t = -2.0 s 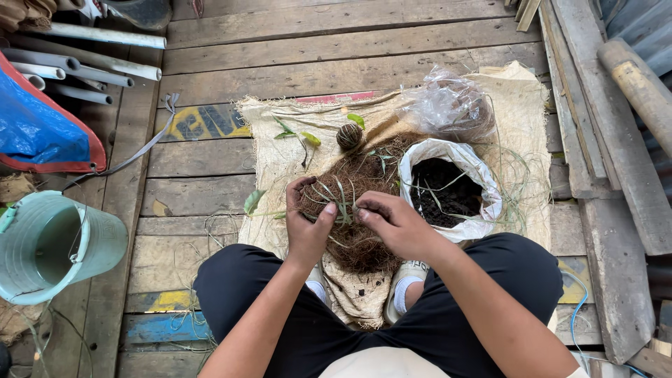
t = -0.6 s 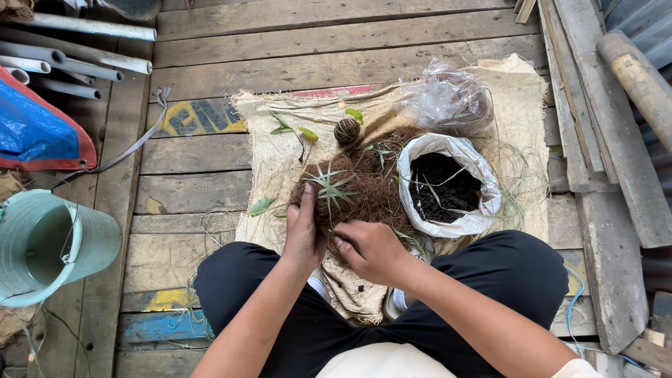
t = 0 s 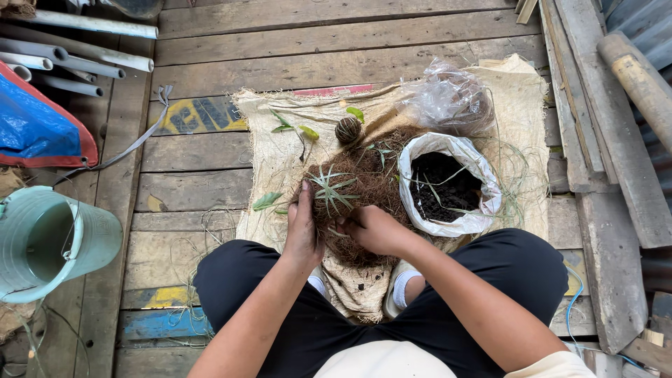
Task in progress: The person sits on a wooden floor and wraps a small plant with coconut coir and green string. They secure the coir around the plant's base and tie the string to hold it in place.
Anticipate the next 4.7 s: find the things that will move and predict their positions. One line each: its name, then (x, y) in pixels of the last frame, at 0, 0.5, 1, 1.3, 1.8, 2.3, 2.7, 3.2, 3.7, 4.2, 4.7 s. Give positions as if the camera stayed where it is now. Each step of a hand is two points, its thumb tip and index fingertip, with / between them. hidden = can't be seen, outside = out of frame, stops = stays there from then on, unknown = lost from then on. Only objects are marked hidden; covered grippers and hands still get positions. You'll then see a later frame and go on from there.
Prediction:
coir-wrapped plant ball: (331, 192) (339, 203) (319, 198) (320, 203) (312, 202) (311, 194) (314, 197) (334, 177) (334, 185) (325, 188) (324, 191)
green string: (334, 200) (359, 200) (340, 199) (342, 202) (359, 188) (336, 202) (330, 201) (353, 175) (361, 170) (350, 181) (355, 187)
left hand: (303, 186)/(324, 190) (314, 191)/(327, 202) (293, 188)/(315, 186) (315, 201)/(313, 178) (320, 212)/(310, 176) (324, 209)/(303, 169) (336, 213)/(299, 172) (331, 201)/(312, 159) (349, 220)/(308, 159) (336, 219)/(304, 168) (344, 205)/(306, 165)
right hand: (341, 223)/(341, 231) (370, 196)/(373, 189) (362, 187)/(366, 183) (363, 184)/(366, 182) (374, 185)/(371, 185) (357, 203)/(354, 200) (352, 214)/(355, 213) (362, 180)/(358, 191) (382, 169)/(380, 179) (368, 179)/(368, 191) (367, 198)/(368, 209)

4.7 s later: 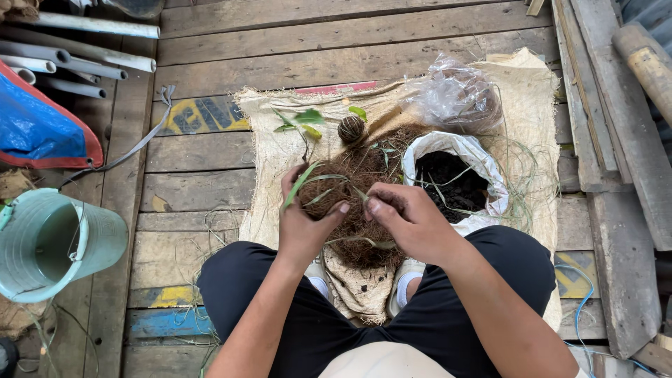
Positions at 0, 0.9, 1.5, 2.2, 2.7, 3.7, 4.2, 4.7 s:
coir-wrapped plant ball: (328, 195) (341, 198) (348, 192) (352, 211) (338, 196) (350, 183) (339, 200) (336, 191)
green string: (359, 193) (339, 208) (356, 213) (353, 209) (353, 205) (373, 191) (362, 200) (354, 192)
left hand: (348, 209)/(310, 168) (347, 219)/(324, 169) (328, 203)/(322, 178) (323, 201)/(345, 199) (349, 212)/(320, 183) (294, 214)/(306, 169) (300, 212)/(334, 188) (292, 198)/(335, 179)
right hand: (372, 204)/(372, 215) (344, 228)/(345, 220) (373, 199)/(378, 207) (375, 180)/(374, 190) (363, 205)/(369, 206) (353, 226)/(384, 207) (355, 230)/(369, 213) (354, 208)/(375, 208)

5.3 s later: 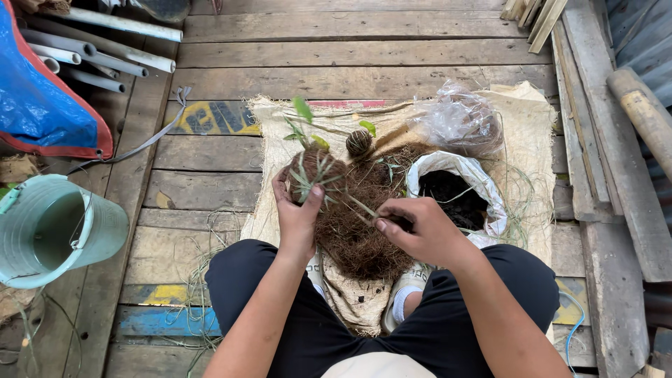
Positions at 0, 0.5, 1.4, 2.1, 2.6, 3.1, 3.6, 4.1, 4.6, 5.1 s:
coir-wrapped plant ball: (317, 176) (333, 181) (383, 244) (381, 237) (364, 205) (343, 182) (351, 186) (367, 224) (380, 238) (340, 185)
green string: (361, 206) (383, 223) (401, 230) (382, 215) (369, 194) (358, 191) (384, 216) (381, 223) (381, 222) (349, 183)
left hand: (318, 186)/(292, 167) (358, 212)/(323, 163) (388, 281)/(396, 218) (386, 275)/(373, 202) (350, 211)/(351, 176) (333, 188)/(325, 167) (370, 216)/(336, 161) (357, 253)/(372, 200) (372, 275)/(365, 184) (325, 194)/(326, 176)
right hand: (383, 227)/(380, 220) (424, 245)/(423, 244) (422, 215)/(421, 202) (388, 198)/(386, 191) (380, 198)/(375, 186) (382, 207)/(380, 197) (401, 234)/(401, 223) (397, 226)/(399, 214) (382, 202)/(383, 192) (370, 193)/(368, 186)

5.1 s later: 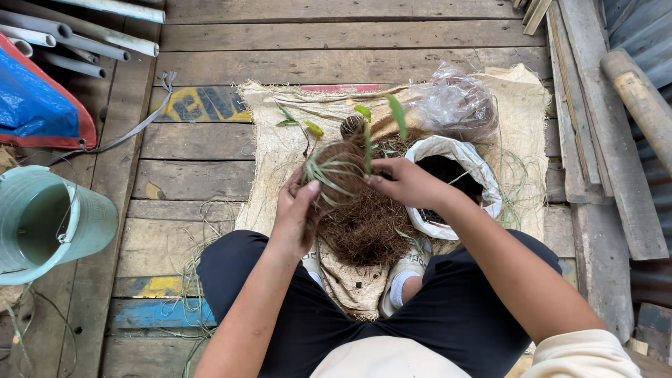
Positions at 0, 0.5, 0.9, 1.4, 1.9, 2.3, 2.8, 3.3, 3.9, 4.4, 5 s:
coir-wrapped plant ball: (336, 174) (321, 172) (337, 176) (357, 200) (362, 194) (358, 194) (377, 181) (356, 188) (353, 187) (347, 183) (349, 182)
green string: (344, 172) (337, 183) (370, 204) (368, 197) (366, 192) (361, 189) (376, 171) (357, 189) stops
left hand: (321, 183)/(321, 166) (325, 180)/(301, 153) (353, 200)/(316, 154) (374, 226)/(351, 180) (370, 218)/(349, 186) (364, 216)/(351, 189) (385, 229)/(361, 195) (337, 184)/(338, 177) (360, 204)/(341, 167) (361, 204)/(326, 164) (359, 198)/(332, 165)
right hand: (366, 183)/(363, 176) (367, 213)/(366, 201) (387, 222)/(390, 213) (375, 205)/(385, 192) (370, 196)/(399, 182) (371, 196)/(373, 178) (377, 199)/(393, 167) (373, 210)/(371, 192) (380, 202)/(376, 192) (373, 197)/(375, 185) (383, 196)/(383, 187)

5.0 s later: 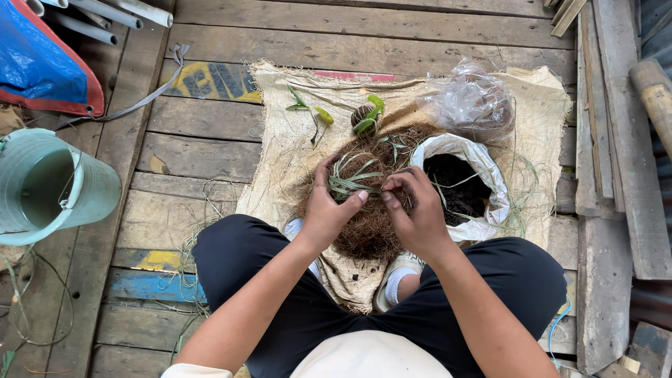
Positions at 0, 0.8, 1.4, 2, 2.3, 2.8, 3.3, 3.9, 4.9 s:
coir-wrapped plant ball: (355, 176) (357, 177) (346, 176) (347, 174) (349, 178) (355, 179) (346, 175) (351, 185) (360, 191)
green string: (365, 184) (366, 187) (356, 185) (357, 185) (358, 187) (367, 185) (370, 180) (368, 198) (366, 194)
left hand: (364, 194)/(339, 156) (365, 198)/(339, 155) (360, 194)/(325, 156) (358, 196)/(327, 155) (359, 197)/(332, 154) (360, 198)/(340, 154) (330, 183)/(330, 156) (338, 181)/(341, 163) (362, 205)/(345, 163)
right hand: (389, 195)/(389, 186) (379, 197)/(384, 187) (375, 195)/(373, 181) (375, 197)/(375, 186) (375, 199)/(376, 190) (383, 193)/(384, 190) (394, 183)/(391, 170) (381, 200)/(385, 195) (380, 203)/(381, 190)

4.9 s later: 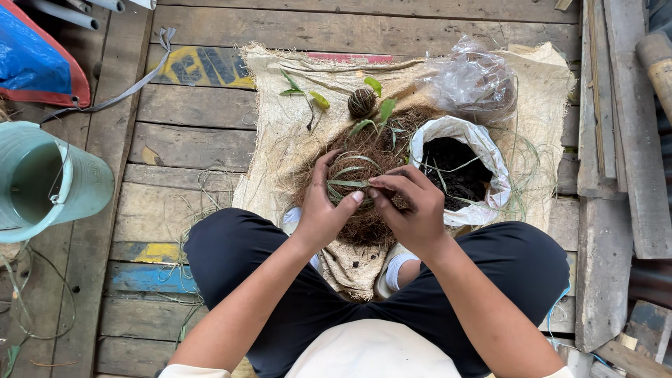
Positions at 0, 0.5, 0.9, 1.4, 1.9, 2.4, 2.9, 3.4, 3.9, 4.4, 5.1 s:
coir-wrapped plant ball: (354, 181) (352, 180) (350, 176) (348, 174) (350, 171) (354, 175) (348, 173) (350, 177) (351, 178) (351, 179) (340, 164)
left hand: (357, 195)/(338, 152) (357, 197)/(336, 151) (357, 193)/(332, 148) (356, 198)/(326, 144) (354, 196)/(327, 140) (355, 204)/(341, 142) (355, 187)/(332, 146) (344, 179)/(330, 146) (330, 179)/(332, 148) (342, 184)/(331, 149) (345, 185)/(309, 154)
right hand: (374, 193)/(375, 179) (373, 196)/(370, 182) (372, 195)/(364, 180) (370, 195)/(366, 178) (369, 192)/(366, 180) (373, 206)/(372, 197) (378, 188)/(380, 174) (375, 198)/(368, 175) (376, 198)/(368, 175) (365, 202)/(364, 179) (363, 185)/(370, 178)

